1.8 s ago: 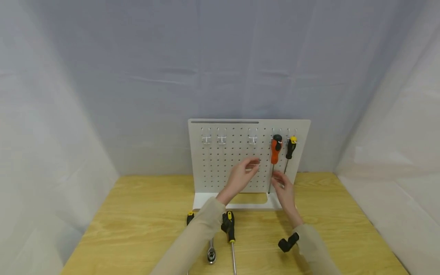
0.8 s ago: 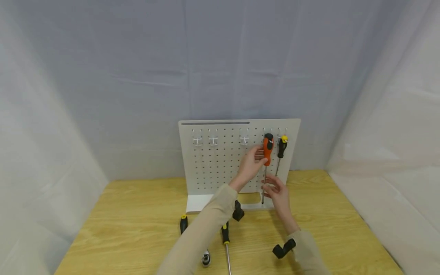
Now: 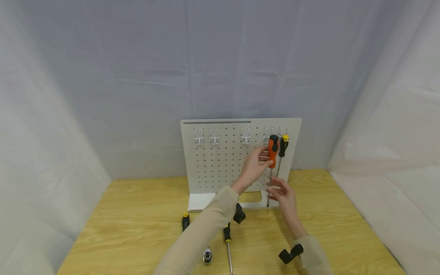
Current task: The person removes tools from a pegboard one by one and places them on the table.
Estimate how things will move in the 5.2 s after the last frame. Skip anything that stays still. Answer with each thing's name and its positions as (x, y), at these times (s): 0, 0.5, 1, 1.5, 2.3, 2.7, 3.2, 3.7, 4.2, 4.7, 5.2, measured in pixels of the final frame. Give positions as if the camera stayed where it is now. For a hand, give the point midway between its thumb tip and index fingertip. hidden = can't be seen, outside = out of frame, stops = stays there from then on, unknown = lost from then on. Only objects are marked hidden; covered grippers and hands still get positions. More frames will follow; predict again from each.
orange-handled screwdriver: (272, 166) (273, 169) (270, 176) (263, 184) (256, 214) (255, 226) (253, 233) (253, 236) stops
left hand: (263, 154) (265, 157) (262, 162) (255, 163) (246, 195) (245, 207) (244, 216) (243, 219) stops
right hand: (263, 181) (263, 185) (261, 193) (256, 204) (252, 235) (254, 248) (252, 257) (252, 260) (250, 262) (250, 261) (250, 255)

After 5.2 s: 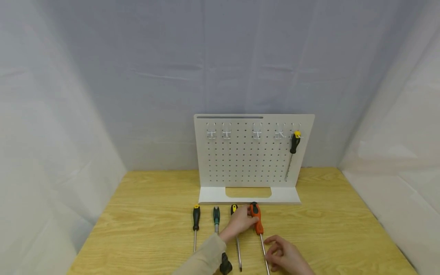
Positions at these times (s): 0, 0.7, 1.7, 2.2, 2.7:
left hand: (250, 213) (247, 206) (253, 170) (261, 159) (266, 153)
right hand: (257, 247) (259, 232) (277, 185) (287, 162) (284, 157)

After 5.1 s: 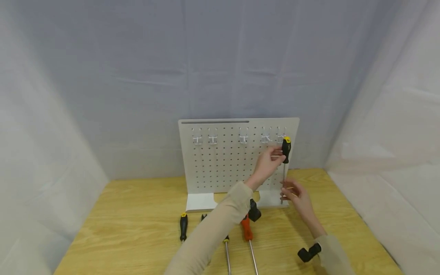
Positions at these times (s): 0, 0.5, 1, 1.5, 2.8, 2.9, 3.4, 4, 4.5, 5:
black and yellow screwdriver: (285, 163) (288, 164) (291, 166) (287, 180) (277, 218) (277, 220) (276, 228) stops
left hand: (276, 152) (278, 152) (281, 153) (279, 162) (265, 199) (264, 201) (262, 208) stops
right hand: (274, 183) (279, 186) (281, 189) (278, 203) (273, 237) (273, 240) (274, 249) (273, 251) (272, 248) (271, 241)

